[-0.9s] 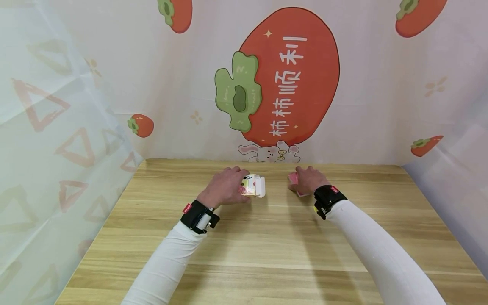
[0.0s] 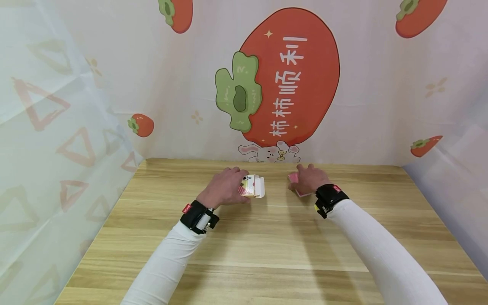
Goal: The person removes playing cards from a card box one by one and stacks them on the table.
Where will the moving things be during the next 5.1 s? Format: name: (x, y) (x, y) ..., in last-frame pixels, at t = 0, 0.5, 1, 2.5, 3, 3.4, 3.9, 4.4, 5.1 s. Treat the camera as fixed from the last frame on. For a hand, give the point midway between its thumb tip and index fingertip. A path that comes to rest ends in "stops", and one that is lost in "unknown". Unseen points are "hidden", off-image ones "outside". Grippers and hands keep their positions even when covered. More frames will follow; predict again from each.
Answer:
left hand: (244, 190) (251, 191) (252, 189) (254, 189) (252, 186) (254, 181) (253, 182) (250, 182) (249, 183)
right hand: (291, 177) (279, 174) (262, 186) (260, 186) (267, 183) (274, 178) (260, 183) (259, 184) (263, 190)

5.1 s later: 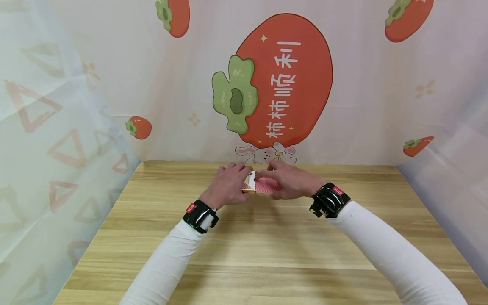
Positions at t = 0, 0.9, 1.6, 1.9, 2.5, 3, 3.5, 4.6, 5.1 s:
pink-backed playing card: (265, 186) (276, 187) (295, 179) (296, 178) (294, 177) (292, 177) (290, 178) (290, 178) (302, 179)
left hand: (246, 184) (240, 185) (236, 182) (235, 183) (237, 184) (237, 185) (237, 185) (237, 186) (240, 183)
right hand: (259, 190) (270, 190) (290, 181) (291, 181) (290, 180) (288, 181) (288, 181) (288, 182) (275, 172)

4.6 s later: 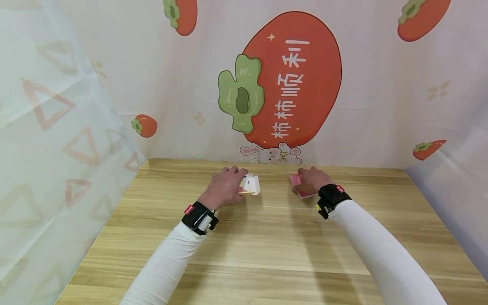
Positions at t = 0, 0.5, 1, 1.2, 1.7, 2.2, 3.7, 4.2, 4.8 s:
pink-backed playing card: (297, 181) (310, 184) (310, 184) (310, 184) (310, 184) (310, 184) hidden hidden hidden
pink-backed playing card: hidden hidden hidden hidden hidden (264, 179) (269, 185) (270, 186) (272, 187)
left hand: (241, 187) (244, 184) (250, 182) (251, 182) (253, 183) (253, 184) (252, 187) stops
right hand: (294, 183) (280, 173) (261, 178) (259, 181) (260, 186) (262, 186) (262, 192) (262, 193) (268, 193)

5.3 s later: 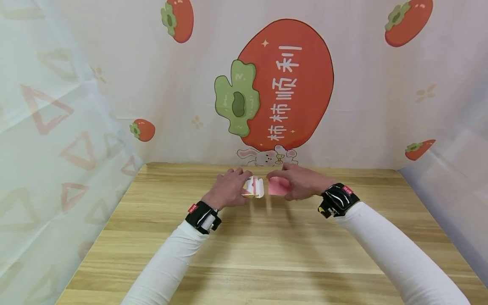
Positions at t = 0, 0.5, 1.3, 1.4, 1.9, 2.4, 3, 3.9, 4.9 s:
pink-backed playing card: (279, 186) (292, 182) (296, 181) (297, 181) (295, 181) (294, 181) (293, 181) (294, 182) (300, 189)
right hand: (273, 191) (286, 186) (293, 184) (293, 184) (292, 183) (292, 184) (291, 184) (292, 183) (278, 176)

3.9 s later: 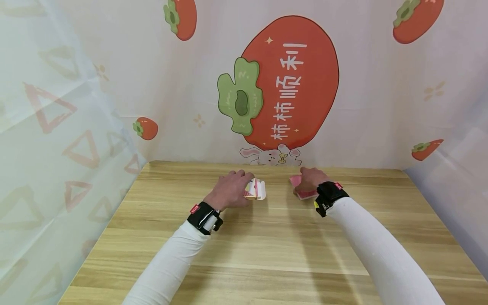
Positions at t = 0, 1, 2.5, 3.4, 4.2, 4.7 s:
pink-backed playing card: (297, 182) (304, 189) (304, 189) hidden hidden hidden
right hand: (295, 183) (282, 176) (260, 190) (268, 190) (262, 192) (258, 196)

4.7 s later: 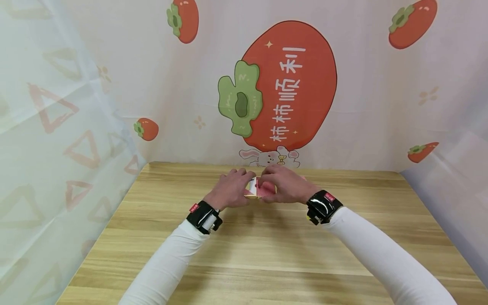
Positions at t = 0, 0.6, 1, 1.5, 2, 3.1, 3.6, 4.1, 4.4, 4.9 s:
pink-backed playing card: (265, 189) (266, 189) (268, 190) (271, 190) (283, 188) (299, 183) stops
right hand: (257, 196) (258, 198) (261, 198) (267, 197) (279, 195) (293, 188) stops

